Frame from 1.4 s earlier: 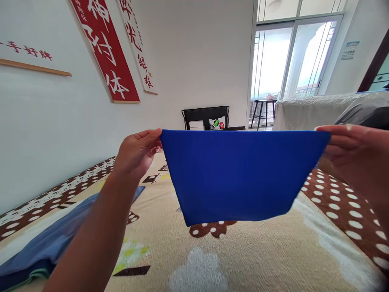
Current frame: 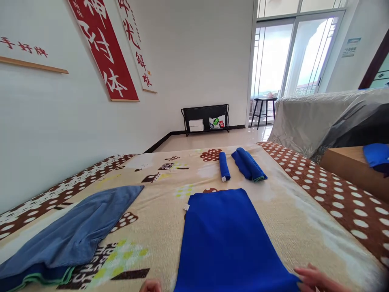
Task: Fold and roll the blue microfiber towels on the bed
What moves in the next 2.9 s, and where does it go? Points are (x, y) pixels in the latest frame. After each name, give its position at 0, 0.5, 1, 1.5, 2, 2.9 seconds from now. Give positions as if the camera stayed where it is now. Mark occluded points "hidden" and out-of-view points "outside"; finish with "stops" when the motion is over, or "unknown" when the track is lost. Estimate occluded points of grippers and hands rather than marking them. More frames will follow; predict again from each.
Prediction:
bright blue microfiber towel: hidden (227, 246) (227, 246) (225, 232) (226, 233) (222, 228)

